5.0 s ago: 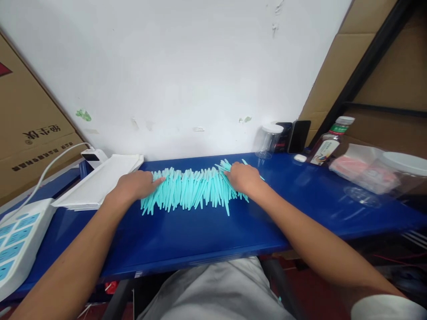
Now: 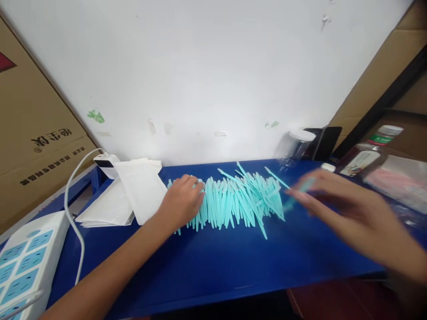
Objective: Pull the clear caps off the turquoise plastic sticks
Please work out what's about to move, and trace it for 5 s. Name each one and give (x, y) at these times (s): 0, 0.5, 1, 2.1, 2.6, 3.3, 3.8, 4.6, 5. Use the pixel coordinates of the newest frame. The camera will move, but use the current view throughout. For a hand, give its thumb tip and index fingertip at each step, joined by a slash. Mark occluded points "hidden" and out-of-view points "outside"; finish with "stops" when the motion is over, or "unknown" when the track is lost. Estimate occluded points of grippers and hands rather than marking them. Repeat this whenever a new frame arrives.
pile of turquoise plastic sticks: (228, 201) (228, 201) (228, 201) (228, 201) (219, 202) (227, 200) (240, 199) (285, 196) (301, 195)
white padded envelope: (141, 188) (136, 180) (123, 189) stops
left hand: (204, 193)/(203, 191) (144, 204)/(157, 195) (152, 204)/(155, 196) (185, 207)/(181, 185) (206, 203)/(183, 176) (217, 210)/(197, 179) (242, 217)/(216, 180) (303, 216)/(263, 180) (323, 212)/(272, 179)
right hand: (296, 199)/(299, 205) (244, 184)/(236, 181) (242, 200)/(224, 196) (230, 208)/(225, 207) (244, 173)/(254, 161) (257, 169)/(270, 167) (260, 169)/(270, 166) (295, 166)/(290, 173) (306, 157)/(302, 164)

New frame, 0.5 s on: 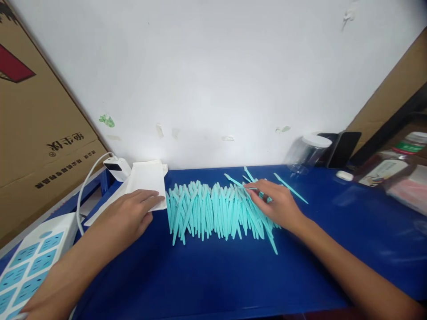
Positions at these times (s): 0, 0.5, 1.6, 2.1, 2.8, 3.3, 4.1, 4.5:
pile of turquoise plastic sticks: (220, 212) (220, 212) (220, 212) (225, 208) (233, 207) (247, 206) (297, 206) (317, 208)
white padded envelope: (143, 185) (131, 195) stops
left hand: (150, 211)/(164, 201) (158, 212)/(162, 203) (192, 214)/(187, 190) (212, 210)/(189, 182) (224, 219)/(204, 185) (250, 228)/(223, 186) (318, 231)/(273, 188) (342, 228)/(283, 188)
right hand: (253, 193)/(245, 189) (252, 210)/(233, 205) (239, 219)/(233, 218) (254, 181)/(264, 168) (267, 176)/(280, 173) (270, 176)/(280, 173) (308, 174)/(302, 181) (321, 165)/(316, 172)

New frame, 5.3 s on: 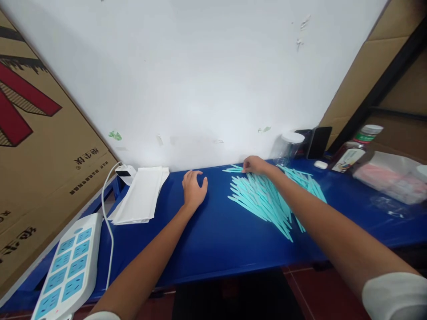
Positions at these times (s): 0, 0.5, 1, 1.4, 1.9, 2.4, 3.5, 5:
small bunch of turquoise plastic sticks: (235, 169) (231, 169) (223, 162) (208, 178) (215, 177) (217, 181) (221, 184) (213, 185)
left hand: (204, 178)/(203, 175) (204, 180)/(205, 178) (203, 177)/(203, 176) (201, 176)/(201, 189) (202, 176)/(202, 187) (210, 182)/(210, 190) (212, 181)/(212, 191) (206, 176)/(203, 190)
right hand: (243, 171)/(245, 170) (240, 172)/(241, 172) (238, 169)/(235, 166) (217, 183)/(221, 187) (223, 177)/(227, 183) (220, 180)/(223, 187) (225, 180)/(231, 188) (219, 185)/(220, 189)

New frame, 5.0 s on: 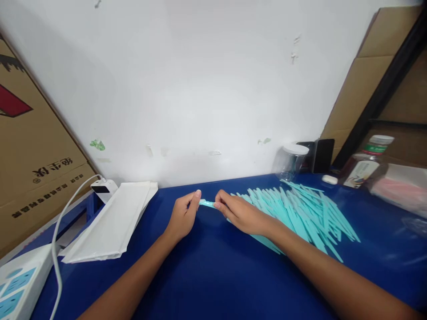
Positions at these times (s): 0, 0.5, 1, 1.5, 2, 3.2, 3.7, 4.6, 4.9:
small bunch of turquoise plastic sticks: (208, 204) (207, 206) (209, 207) (211, 206) (217, 210) (214, 209) (204, 198) (211, 203) (207, 197)
turquoise plastic stick: hidden hidden hidden hidden (219, 194) (219, 190) (228, 186) (226, 192) (239, 179)
left hand: (200, 193)/(197, 211) (200, 191)/(192, 208) (203, 191)/(198, 214) (200, 189)/(200, 221) (194, 187)/(204, 219) (202, 205)/(185, 223) (190, 191)/(175, 212) (208, 210)/(187, 226) (189, 186)/(179, 217)
right hand: (216, 204)/(218, 209) (213, 206)/(223, 217) (212, 204)/(222, 215) (217, 197)/(227, 207) (218, 193)/(228, 204) (221, 187)/(223, 202) (230, 176)/(222, 195) (215, 197)/(221, 205) (238, 174)/(232, 186)

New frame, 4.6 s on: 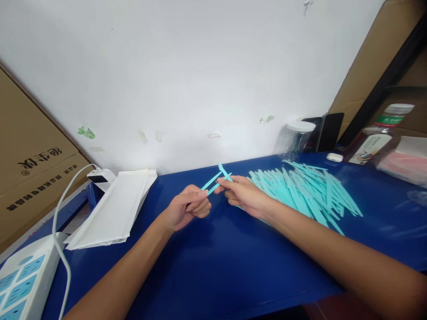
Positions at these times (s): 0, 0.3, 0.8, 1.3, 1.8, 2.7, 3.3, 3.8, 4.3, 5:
small bunch of turquoise plastic sticks: (211, 186) (206, 180) (207, 188) (208, 191) (197, 176) (195, 176) (196, 177) (188, 173) (189, 173) (200, 174)
turquoise plastic stick: (226, 174) (239, 160) (214, 189) (211, 193) hidden hidden hidden hidden hidden hidden
turquoise plastic stick: hidden hidden hidden hidden hidden (225, 174) (216, 190) (212, 176) (214, 175) hidden
left hand: (208, 193)/(187, 210) (186, 169)/(179, 202) (174, 170)/(174, 205) (199, 182)/(183, 208) (215, 194)/(191, 204) (215, 197)/(195, 207) (215, 194)/(197, 207) (208, 185)/(194, 201) (186, 176)/(199, 200) (157, 162)/(177, 196)
right hand: (215, 180)/(221, 188) (239, 155)/(232, 168) (217, 186)/(220, 188) (212, 191)/(219, 195) (240, 165)/(243, 170) (225, 170)/(225, 175) (217, 181)/(217, 183) (238, 183)/(244, 183) (236, 181)/(243, 183) (235, 160)/(234, 163)

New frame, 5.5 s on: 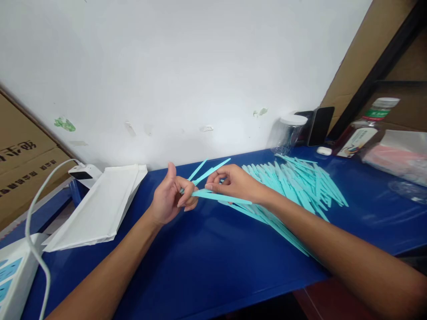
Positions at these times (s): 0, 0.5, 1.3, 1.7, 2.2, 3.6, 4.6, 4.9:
small bunch of turquoise plastic sticks: (199, 178) (195, 176) (184, 166) (188, 167) (197, 176) (191, 170) stops
turquoise plastic stick: (220, 196) (216, 193) (206, 171) hidden hidden hidden hidden hidden
turquoise plastic stick: hidden hidden (233, 191) (231, 188) (211, 192) hidden hidden hidden
turquoise plastic stick: hidden hidden hidden hidden hidden (217, 190) (204, 185) (205, 186)
left hand: (163, 161)/(180, 205) (162, 161)/(173, 199) (169, 165)/(181, 195) (150, 158)/(173, 191) (162, 161)/(183, 199) (153, 159)/(174, 191) (142, 153)/(157, 188) (145, 156)/(158, 188)
right hand: (204, 191)/(209, 190) (208, 177)/(216, 181) (223, 191)/(235, 191) (216, 179)/(219, 186) (203, 189)/(206, 192) (211, 194)/(221, 198) (222, 203)/(230, 199) (216, 201)/(225, 199)

